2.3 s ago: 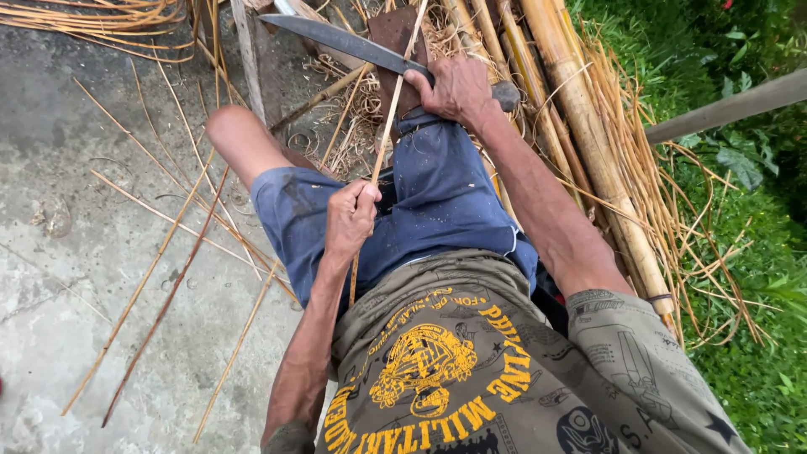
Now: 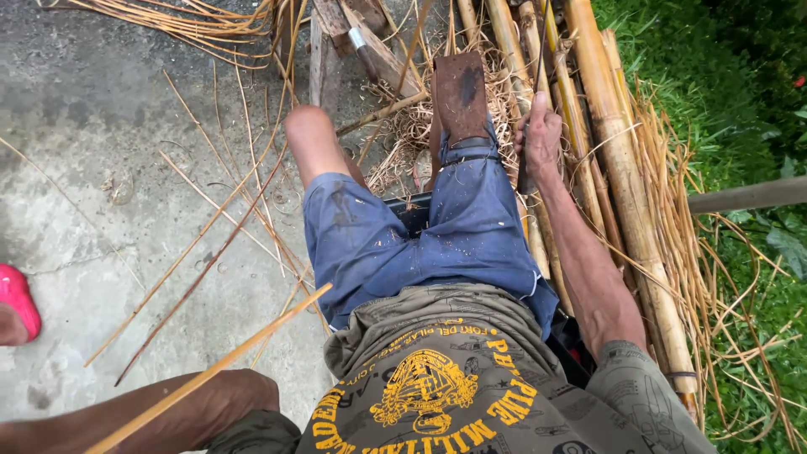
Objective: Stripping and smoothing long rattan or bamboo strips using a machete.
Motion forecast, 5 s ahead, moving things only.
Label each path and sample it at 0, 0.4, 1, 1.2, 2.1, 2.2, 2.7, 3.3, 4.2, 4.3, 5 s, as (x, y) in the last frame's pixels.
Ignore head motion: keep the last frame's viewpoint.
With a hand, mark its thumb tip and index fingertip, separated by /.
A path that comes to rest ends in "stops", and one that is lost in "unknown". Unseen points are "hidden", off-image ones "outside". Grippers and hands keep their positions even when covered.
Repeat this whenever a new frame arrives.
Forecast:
machete: (538, 82) (525, 77) (455, 89) (447, 91) (457, 80) (452, 72) (428, 115) (423, 98) (430, 107) (430, 100) (431, 90)
long thin rattan strip: hidden (92, 288) (348, 166) (360, 175) (413, 204) (423, 158) (438, 113) (435, 120) (439, 133) (437, 134) (432, 151)
right hand: (544, 96)/(524, 127) (531, 93)/(508, 128) (483, 116)/(495, 133) (472, 118)/(493, 135) (475, 110)/(489, 126) (473, 107)/(485, 121) (448, 123)/(482, 124) (443, 116)/(477, 121) (450, 117)/(486, 124) (450, 114)/(486, 121) (449, 106)/(482, 114)

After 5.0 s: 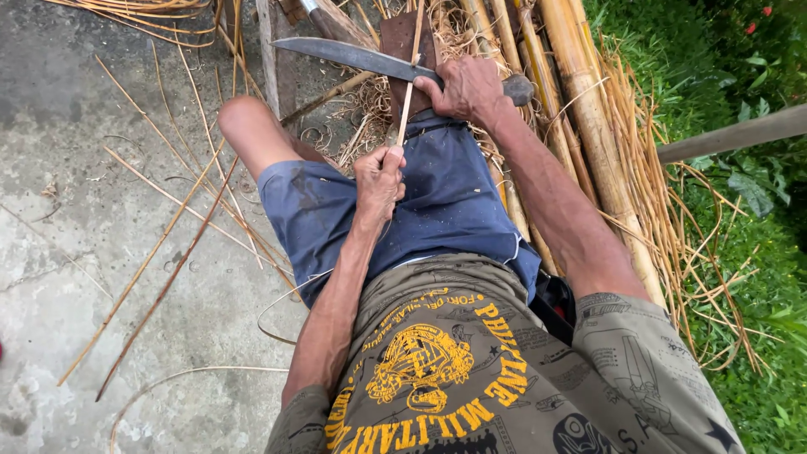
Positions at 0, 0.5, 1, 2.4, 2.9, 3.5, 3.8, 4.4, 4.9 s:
machete: (393, 67) (389, 68) (398, 59) (398, 70) (400, 64) (402, 59) (400, 65) (399, 57) (405, 34)
long thin rattan strip: (401, 132) (397, 146) (393, 181) (413, 103) (412, 142) (400, 172) (396, 186) (386, 219) (391, 191)
left hand: (400, 148)/(401, 167) (393, 163)/(397, 184) (387, 208)/(388, 229) (410, 107)/(406, 124) (407, 150)/(409, 167) (394, 188)/(397, 208) (389, 206)/(392, 225) (376, 248)/(379, 266) (379, 219)/(377, 231)
right hand: (414, 83)/(450, 88) (412, 85)/(446, 90) (424, 74)/(455, 89) (422, 87)/(456, 90) (424, 80)/(454, 87) (425, 80)/(452, 89) (425, 82)/(453, 93) (427, 77)/(450, 88) (441, 57)/(454, 74)

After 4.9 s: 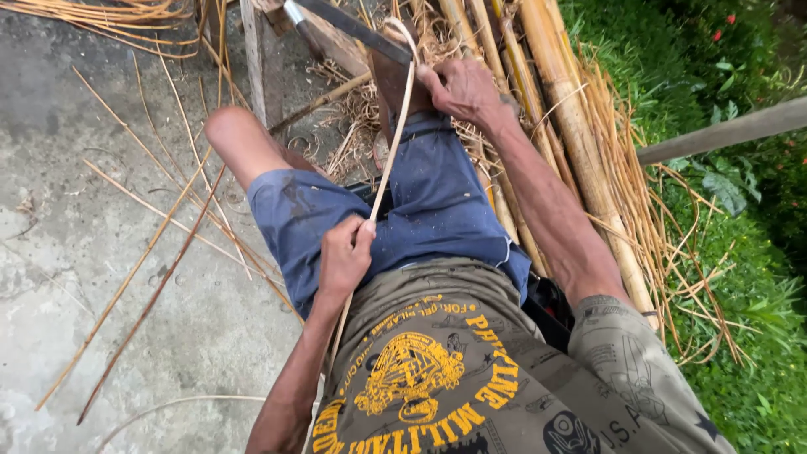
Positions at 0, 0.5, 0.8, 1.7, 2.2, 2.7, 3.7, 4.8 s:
machete: (388, 48) (405, 50) (432, 48) (389, 76) (384, 71) (402, 54) (408, 48) (361, 228)
long thin rattan strip: (378, 202) (374, 202) (348, 210) (394, 145) (382, 172) (356, 231) (239, 249) (100, 342)
left hand: (367, 230)/(365, 241) (364, 225)/(365, 238) (343, 232)/(340, 242) (391, 161)/(394, 176) (377, 190)/(380, 208) (353, 264)/(354, 267) (258, 238)/(262, 244) outside
right hand: (423, 70)/(437, 85) (427, 66)/(450, 98) (442, 50)/(451, 94) (410, 90)/(441, 98) (410, 90)/(441, 100) (429, 85)/(453, 99) (439, 74)/(450, 84) (319, 220)/(301, 189)

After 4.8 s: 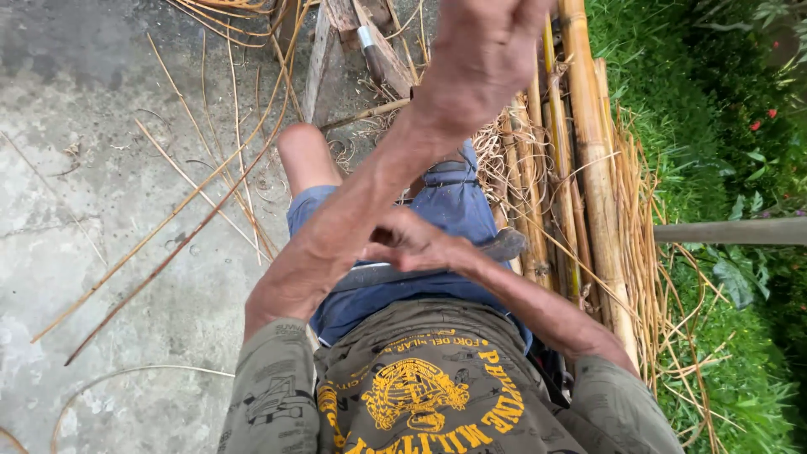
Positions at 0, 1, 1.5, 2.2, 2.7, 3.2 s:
long thin rattan strip: (164, 367) (403, 210) (463, 171) (514, 174) (546, 148) (693, 240)
left hand: outside/(543, 13) (273, 210)/(274, 200) (313, 212)/(320, 205) (578, 313)/(570, 302) (567, 317)/(572, 308) (593, 300)/(596, 292)

